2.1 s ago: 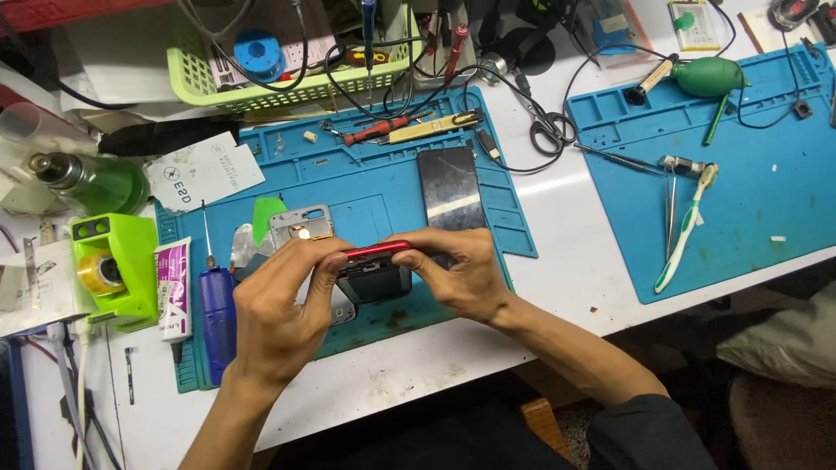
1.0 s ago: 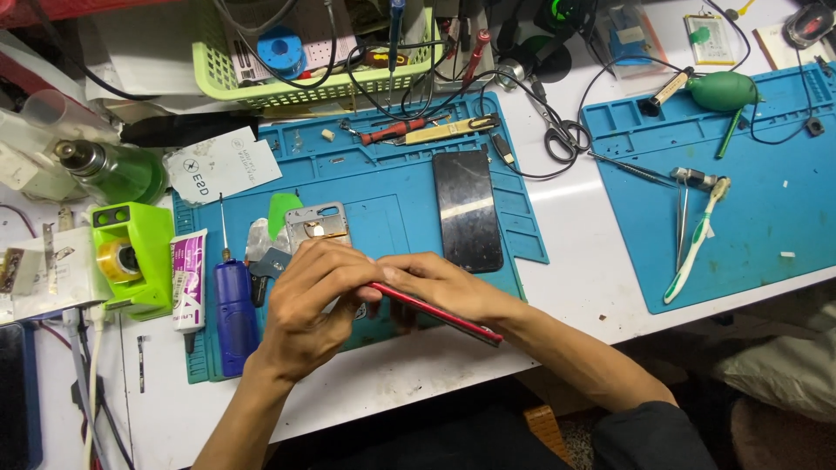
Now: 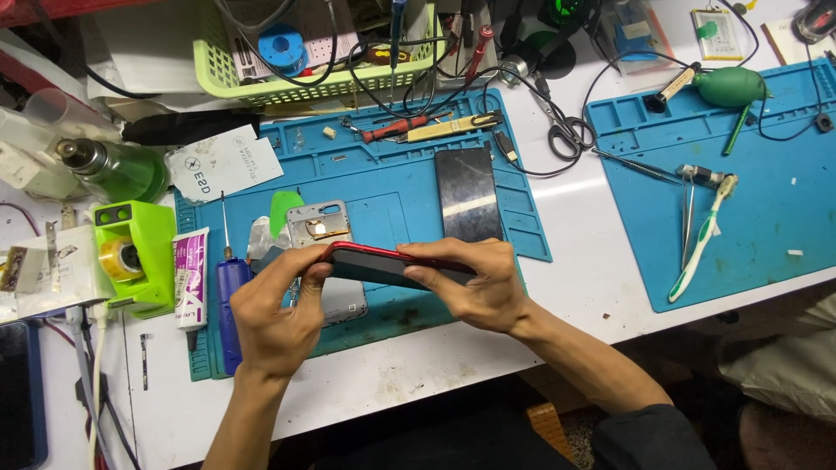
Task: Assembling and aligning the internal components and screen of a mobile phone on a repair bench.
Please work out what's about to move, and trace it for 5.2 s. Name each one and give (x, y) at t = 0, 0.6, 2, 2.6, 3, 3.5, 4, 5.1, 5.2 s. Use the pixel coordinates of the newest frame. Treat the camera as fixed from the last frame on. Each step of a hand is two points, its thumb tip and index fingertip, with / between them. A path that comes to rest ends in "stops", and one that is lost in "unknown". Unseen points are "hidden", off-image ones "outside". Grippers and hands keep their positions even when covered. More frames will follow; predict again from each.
red phone frame with screen: (398, 266) (383, 259) (425, 217) (382, 266) (375, 283) (387, 273) (393, 284) (385, 252) (387, 254)
left hand: (321, 258)/(334, 251) (321, 244)/(333, 242) (374, 276)/(369, 255) (319, 281)/(327, 271) (347, 290)/(347, 279) (338, 279)/(343, 267) (373, 294)/(369, 275) (371, 307)/(383, 281) (374, 309)/(383, 285)
right hand: (410, 270)/(402, 251) (410, 259)/(406, 246) (447, 229)/(437, 199) (411, 285)/(417, 249) (404, 285)/(397, 270) (412, 273)/(405, 258) (414, 288)/(406, 272) (440, 280)/(410, 281) (450, 283)/(415, 287)

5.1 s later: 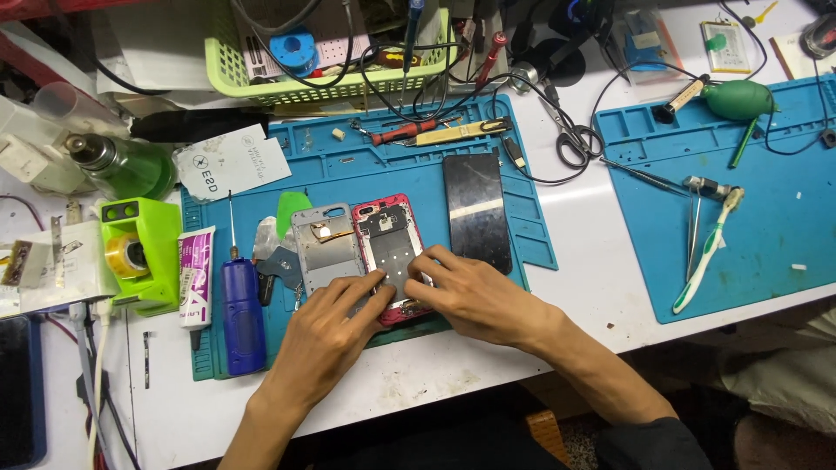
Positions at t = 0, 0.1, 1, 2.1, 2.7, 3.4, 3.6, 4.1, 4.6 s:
left hand: (376, 311)/(390, 286) (379, 314)/(389, 290) (376, 321)/(383, 288) (357, 268)/(366, 261) (376, 310)/(367, 238) (363, 283)/(360, 238) (356, 251)/(371, 249) (361, 255)/(373, 250) (363, 258)/(375, 248)
right hand: (446, 286)/(416, 286) (456, 290)/(421, 293) (418, 311)/(418, 307) (410, 307)/(410, 305) (411, 313)/(399, 233) (405, 309)/(391, 227) (406, 256)/(394, 225) (404, 255)/(394, 248) (405, 252)/(397, 248)

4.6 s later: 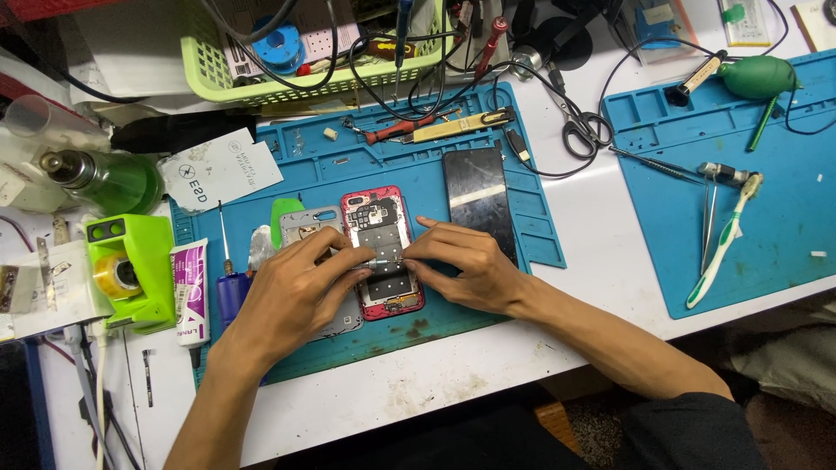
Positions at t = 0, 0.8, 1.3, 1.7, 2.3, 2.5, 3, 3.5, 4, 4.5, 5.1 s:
small silver precision screwdriver: (370, 265) (373, 261) (373, 265) (375, 266) (374, 267) (373, 267) (375, 264) (376, 273) (353, 237) (363, 220) (370, 214)
left hand: (361, 270)/(374, 259) (361, 266)/(371, 261) (360, 268)/(370, 261) (360, 270)/(368, 265) (361, 270)/(367, 268) (363, 269)/(367, 269) (362, 269)/(367, 265) (360, 278)/(369, 273) (344, 250)/(324, 242) (356, 222)/(338, 219) (338, 222)/(351, 212)
right hand: (406, 261)/(396, 257) (410, 259)/(399, 255) (408, 264)/(399, 262) (408, 268)/(400, 267) (409, 268)/(400, 264) (410, 266)/(401, 264) (415, 259)/(406, 257) (410, 265)/(404, 263) (399, 293)/(394, 252) (397, 310)/(385, 270) (397, 307)/(389, 269)

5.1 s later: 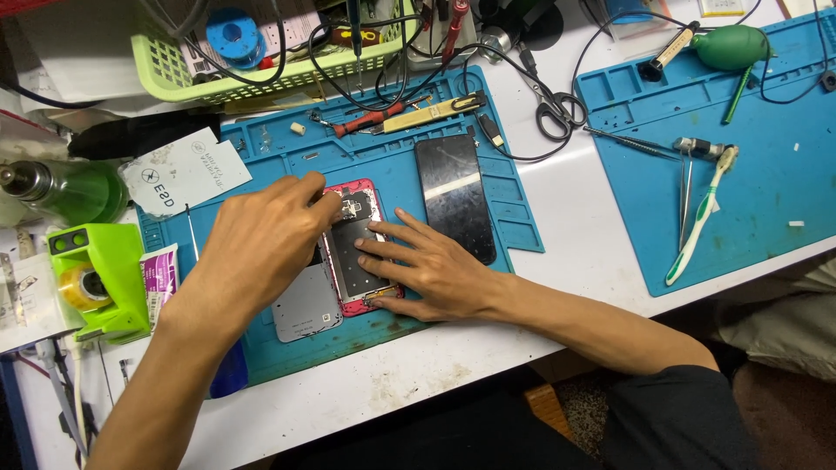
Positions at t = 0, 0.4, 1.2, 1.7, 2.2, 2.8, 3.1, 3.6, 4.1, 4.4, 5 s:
small silver precision screwdriver: (340, 209) (350, 234) (356, 247) (360, 252) (362, 257) (362, 258) (335, 218) (340, 210) (350, 211) hidden hidden
left hand: (307, 219)/(319, 208) (323, 239)/(333, 224) (325, 248)/(339, 237) (341, 257)/(337, 248) (354, 268)/(337, 263) (354, 265)/(334, 267) (324, 221)/(303, 226) (331, 207)/(315, 209) (341, 222)/(331, 195) (310, 210)/(322, 205) (330, 202)/(329, 188)
right hand: (374, 301)/(362, 263) (380, 258)/(381, 230) (383, 256)/(385, 244) (384, 256)/(388, 248) (384, 261)/(390, 257) (384, 265)/(386, 256) (378, 268)/(374, 230) (374, 277)/(378, 259) stops

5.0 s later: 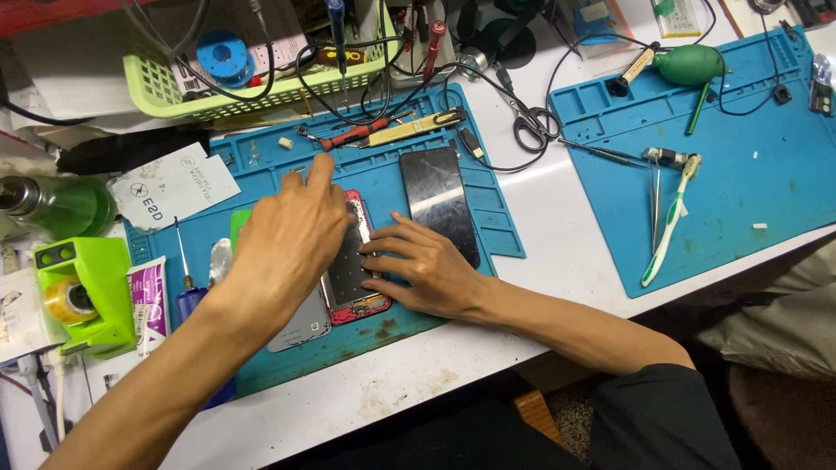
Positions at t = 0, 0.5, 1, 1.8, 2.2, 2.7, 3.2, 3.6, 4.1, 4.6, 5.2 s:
small silver precision screwdriver: hidden hidden (333, 227) (344, 253) (343, 248) (346, 242) stops
left hand: (319, 212)/(318, 199) (311, 217)/(319, 212) (296, 231)/(316, 214) (334, 256)/(318, 250) (333, 253)/(324, 238) (337, 250)/(320, 239) (338, 249)/(319, 238) (338, 247)/(318, 238) (339, 246)/(322, 234) (340, 244)/(327, 228) (344, 249)/(317, 245)
right hand: (361, 285)/(365, 269) (361, 286)/(363, 268) (368, 274)/(355, 250) (373, 260)/(373, 253) (380, 252)/(380, 242) (384, 247)/(383, 239) stops

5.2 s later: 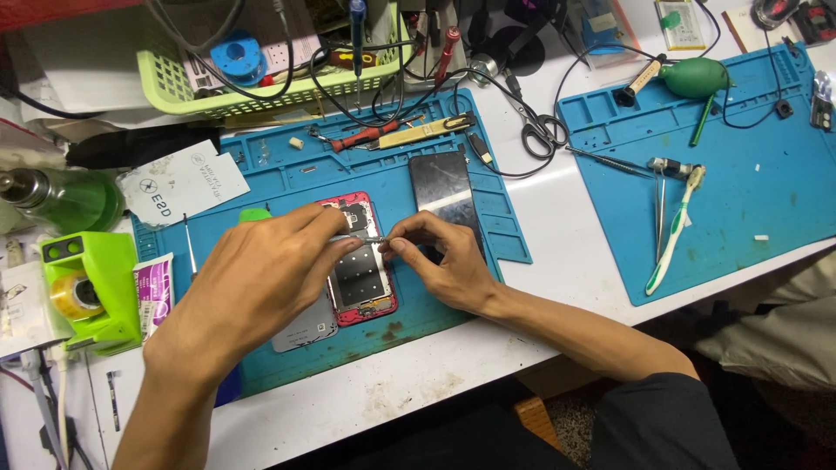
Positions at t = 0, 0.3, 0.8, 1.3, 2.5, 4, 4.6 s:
small silver precision screwdriver: (362, 240) (316, 230) (310, 224) (312, 225) (321, 222) (330, 219) (310, 227)
left hand: (358, 250)/(330, 246) (313, 233)/(288, 236) (304, 222)/(279, 237) (295, 226)/(285, 234) (278, 229)/(289, 222) (322, 219)/(296, 212) (279, 227)/(293, 215)
right hand: (393, 245)/(389, 238) (377, 272)/(369, 230) (374, 284)/(366, 263) (373, 285)/(365, 262) (373, 285)/(364, 265) (374, 283)/(362, 267) (372, 278)/(357, 254)

